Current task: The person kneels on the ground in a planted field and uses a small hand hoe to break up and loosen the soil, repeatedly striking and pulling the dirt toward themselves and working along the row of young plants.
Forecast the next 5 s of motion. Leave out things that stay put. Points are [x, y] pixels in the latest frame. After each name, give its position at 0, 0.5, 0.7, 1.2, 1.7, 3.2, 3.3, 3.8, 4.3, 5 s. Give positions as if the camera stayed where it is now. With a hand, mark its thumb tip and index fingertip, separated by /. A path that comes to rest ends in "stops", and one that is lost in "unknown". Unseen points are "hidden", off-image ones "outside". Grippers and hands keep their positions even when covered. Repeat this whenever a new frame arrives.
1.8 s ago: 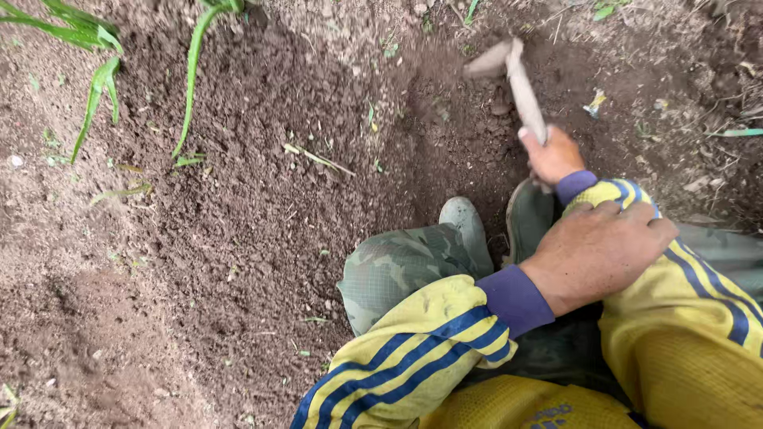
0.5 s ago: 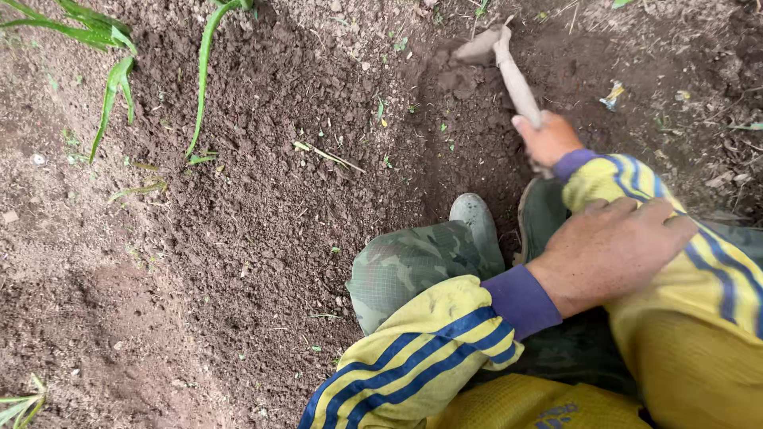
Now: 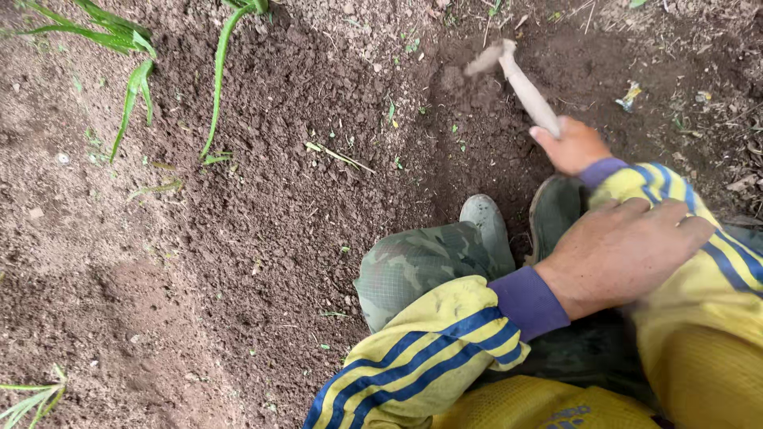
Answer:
small hand hoe with wooden handle: [523, 88] [502, 113] [518, 88] [542, 99] [586, 71] [502, 119] [447, 87] outside [559, 99] [507, 157]
left hand: [677, 251]/[692, 234] [675, 247]/[690, 234] [676, 253]/[690, 239] [678, 251]/[687, 238] [675, 244]/[684, 236] [387, 112]/[419, 90] [317, 101]/[349, 69] [155, 77]/[169, 77] [424, 181]/[420, 176] [433, 156]/[455, 181]
right hand: [528, 122]/[545, 125] [507, 145]/[512, 156] [517, 127]/[514, 146] [534, 141]/[532, 155] [552, 117]/[552, 132] [507, 163]/[509, 175] [462, 132]/[465, 143] [303, 44]/[323, 10] [543, 140]/[548, 150] [503, 184]/[507, 194]

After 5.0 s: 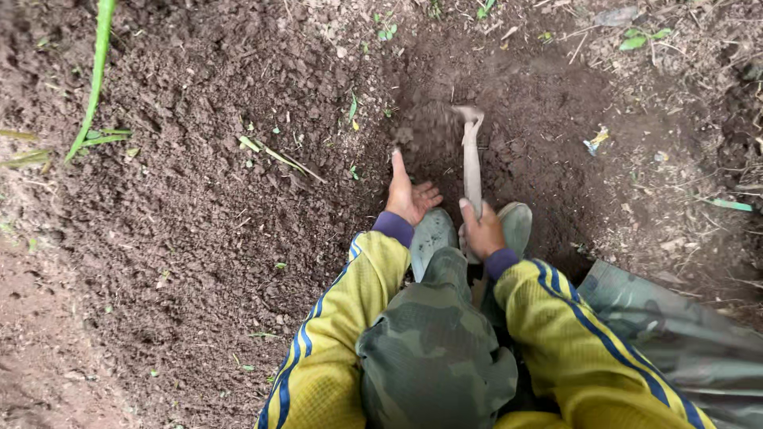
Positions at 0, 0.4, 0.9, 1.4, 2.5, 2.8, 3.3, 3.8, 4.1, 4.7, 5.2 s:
small hand hoe with wooden handle: [471, 164] [485, 151] [485, 190] outside [570, 138] [516, 172] [518, 196] [433, 93] [467, 16] [558, 97] [535, 107]
left hand: [394, 150]/[411, 176] [404, 154]/[438, 188] [401, 131]/[440, 122] outside outside [208, 189]/[205, 196] [453, 157]/[482, 174] [328, 70]/[366, 43] [286, 117]/[285, 107] [426, 275]/[410, 221] [650, 307]/[669, 292]
right hand: [463, 193]/[464, 202] [473, 184]/[471, 197] [476, 224]/[487, 232] [235, 38]/outside [538, 185]/[539, 195] [506, 203]/[513, 209] [500, 223]/[507, 232] [446, 165]/[454, 160] [449, 90]/[456, 97] [513, 134]/[511, 144] [493, 136]/[499, 142]

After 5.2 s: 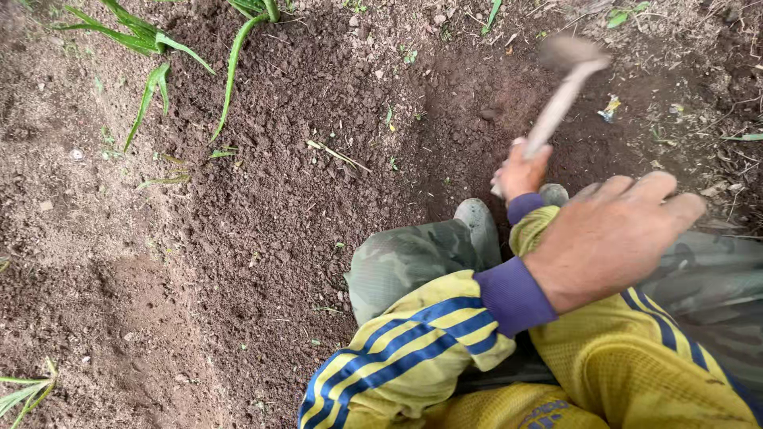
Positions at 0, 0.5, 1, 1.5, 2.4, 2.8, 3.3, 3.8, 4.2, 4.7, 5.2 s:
small hand hoe with wooden handle: [556, 107] [513, 125] [524, 121] [543, 101] [533, 98] [520, 128] [490, 163] [491, 169] [512, 130] [545, 108] [543, 120]
left hand: [663, 234]/[679, 218] [710, 261]/[714, 248] [711, 258]/[712, 246] [707, 257]/[709, 243] [700, 261]/[691, 256] [699, 264]/[694, 255] [697, 266]/[688, 260] [697, 271]/[689, 262] [691, 267]/[685, 261] [704, 262]/[696, 255] [706, 258]/[706, 249]
right hand: [520, 139]/[528, 145] [505, 148]/[512, 154] [508, 148]/[513, 156] [520, 138]/[522, 146] [513, 145]/[519, 153] [514, 164]/[520, 174] [491, 180]/[489, 204] [492, 189]/[490, 210] [501, 167]/[502, 175] [511, 153]/[520, 160] [527, 160]/[538, 169]

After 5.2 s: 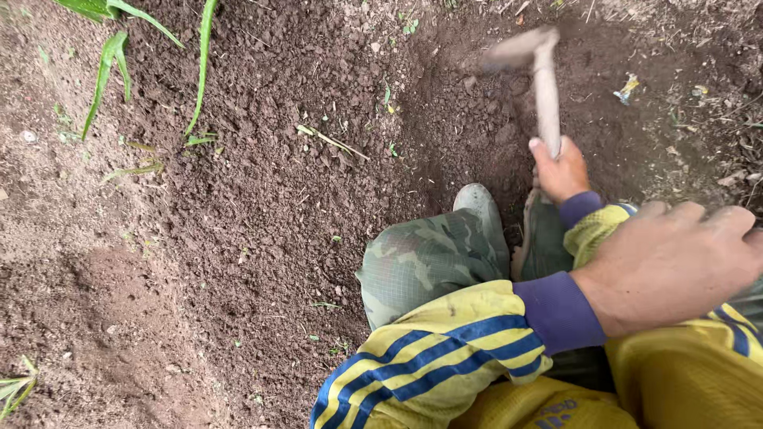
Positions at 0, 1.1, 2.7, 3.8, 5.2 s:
small hand hoe with wooden handle: [546, 95] [577, 84] [593, 80] [548, 110] [541, 103]
right hand: [529, 139]/[540, 149] [551, 130]/[572, 136] [551, 128]/[556, 140] [479, 118]/[465, 105] [503, 111]/[505, 116]

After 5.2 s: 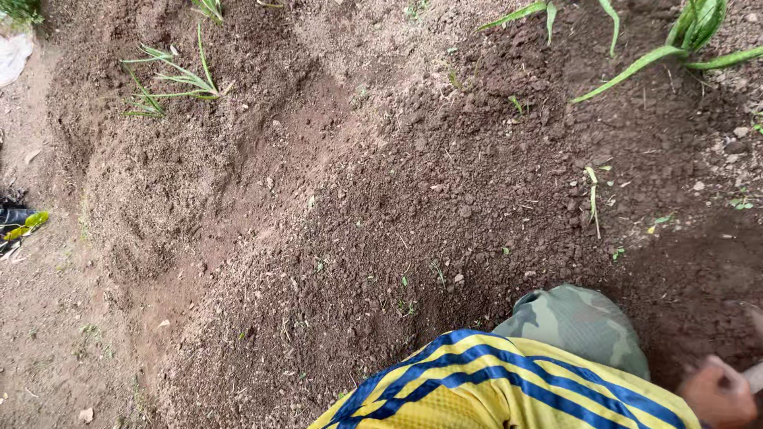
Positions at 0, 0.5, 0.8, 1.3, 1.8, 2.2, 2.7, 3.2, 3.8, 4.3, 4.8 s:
small hand hoe with wooden handle: [753, 375] [743, 392] outside [755, 372] outside [762, 355] [707, 326] [684, 344] outside outside outside
right hand: [713, 343]/[706, 346] [713, 376]/[707, 380] [708, 380]/[705, 385] [696, 365]/[710, 377] [694, 364]/[704, 372] [676, 352]/[681, 359] [664, 364]/[672, 369] [650, 377]/[668, 378] [717, 390]/[716, 400] [741, 409]/[740, 425] [745, 424]/outside

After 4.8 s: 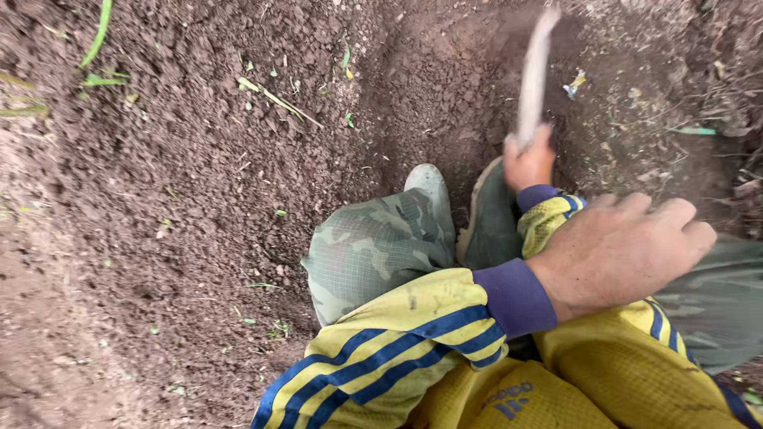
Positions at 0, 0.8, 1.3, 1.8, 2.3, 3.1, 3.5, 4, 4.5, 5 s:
small hand hoe with wooden handle: [533, 81] [556, 90] [535, 128] [557, 88] [561, 59] [592, 32] [585, 34] [526, 69] [549, 28] [575, 31]
left hand: [681, 249]/[680, 242] [712, 249]/[705, 240] [721, 251]/[717, 239] [713, 247]/[707, 236] [700, 251]/[692, 241] [700, 252]/[696, 242] [697, 249]/[692, 242] [697, 253]/[694, 246] stops
right hand: [512, 131]/[535, 125] [530, 135]/[537, 144] [516, 155]/[517, 166] [529, 131]/[527, 142] [520, 115]/[528, 125] [542, 87]/[544, 97] [536, 91]/[539, 102] [518, 106]/[525, 119] [526, 77]/[529, 93] [530, 79]/[525, 97]

